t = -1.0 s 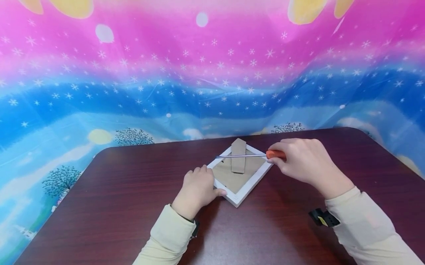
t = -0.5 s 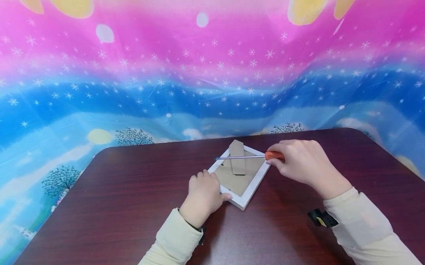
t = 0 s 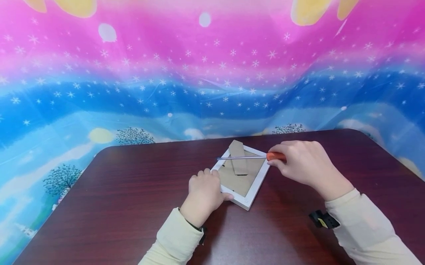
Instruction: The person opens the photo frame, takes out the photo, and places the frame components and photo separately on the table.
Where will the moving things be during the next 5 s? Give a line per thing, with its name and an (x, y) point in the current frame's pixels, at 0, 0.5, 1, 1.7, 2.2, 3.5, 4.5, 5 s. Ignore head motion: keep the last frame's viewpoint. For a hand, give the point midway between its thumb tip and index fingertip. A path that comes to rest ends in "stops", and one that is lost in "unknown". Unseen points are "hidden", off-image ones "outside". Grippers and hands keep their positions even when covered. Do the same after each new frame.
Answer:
orange-handled screwdriver: (270, 156) (270, 156) (270, 155) (269, 156) (269, 156) (272, 154) (281, 159) (283, 161)
left hand: (224, 190) (223, 189) (221, 191) (225, 194) (228, 192) (231, 187) (230, 183) unknown
right hand: (272, 159) (272, 158) (272, 158) (271, 158) (271, 158) (274, 157) (284, 162) (285, 164)

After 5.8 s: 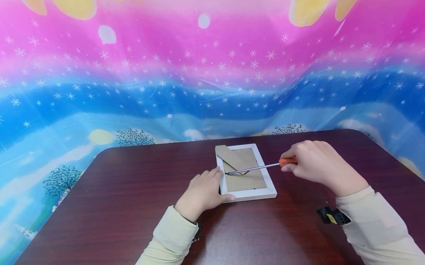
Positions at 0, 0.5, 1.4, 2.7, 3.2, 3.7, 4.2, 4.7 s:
orange-handled screwdriver: (282, 163) (283, 164) (280, 159) (277, 159) (264, 149) (247, 146) (231, 140) (215, 135)
right hand: (284, 166) (285, 168) (284, 162) (280, 161) (272, 149) (261, 147) (232, 148) (214, 152)

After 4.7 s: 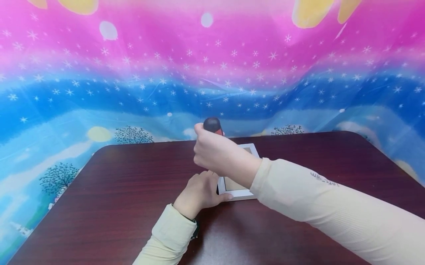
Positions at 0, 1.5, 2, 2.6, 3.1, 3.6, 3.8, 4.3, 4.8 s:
orange-handled screwdriver: (216, 134) (270, 153) (272, 155) (275, 155) (282, 151) (289, 147) (294, 146) (303, 144) (316, 142)
right hand: (215, 152) (277, 154) (278, 155) (279, 156) (284, 154) (291, 150) (295, 148) (303, 146) (314, 143)

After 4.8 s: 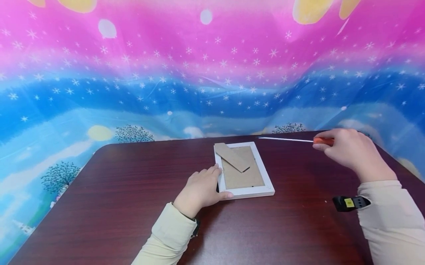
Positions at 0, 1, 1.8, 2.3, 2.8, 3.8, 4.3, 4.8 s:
orange-handled screwdriver: (317, 141) (340, 146) (346, 151) (345, 155) (343, 158) (343, 161) (343, 162) (348, 165)
right hand: (315, 142) (341, 148) (352, 155) (352, 160) (350, 163) unknown

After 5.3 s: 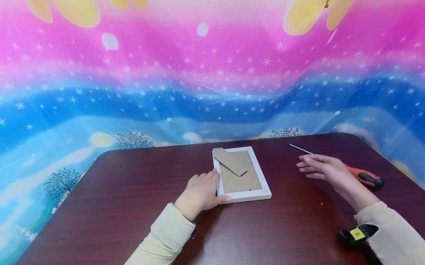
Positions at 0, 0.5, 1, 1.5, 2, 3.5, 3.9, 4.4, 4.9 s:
white photo frame: (241, 174) (241, 174) (241, 174) (241, 174) (241, 173) (242, 167) (243, 166) (242, 166) (243, 159)
brown backing board with stand: (240, 172) (240, 172) (240, 172) (240, 172) (240, 171) (241, 163) (242, 163) (240, 162) hidden
left hand: (227, 186) (227, 186) (231, 193) (234, 195) (236, 194) (236, 180) (231, 163) (220, 168) (222, 162)
right hand: (305, 158) (295, 161) (293, 163) (294, 163) (292, 165) (262, 172) (263, 171) (264, 169) (261, 159)

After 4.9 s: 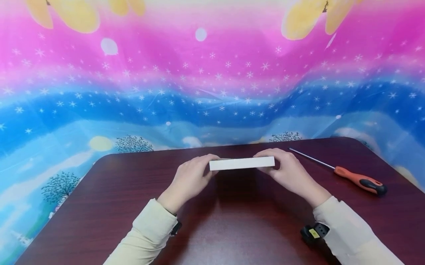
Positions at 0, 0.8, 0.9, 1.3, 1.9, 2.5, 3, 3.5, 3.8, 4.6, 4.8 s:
white photo frame: (242, 163) (239, 160) (239, 159) (238, 158) (238, 156) (238, 165) (240, 175) (241, 175) (240, 176) (233, 175) (231, 176)
potted plant photo: hidden (238, 162) (238, 161) (238, 160) (238, 157) (237, 167) (239, 176) stops
left hand: (221, 167) (222, 151) (223, 152) (223, 157) (224, 156) (224, 165) (225, 175) (225, 179) (224, 179) (217, 177) (214, 176)
right hand: (260, 164) (257, 143) (257, 143) (253, 149) (252, 150) (250, 156) (252, 169) (253, 170) (254, 169) (251, 166) (251, 166)

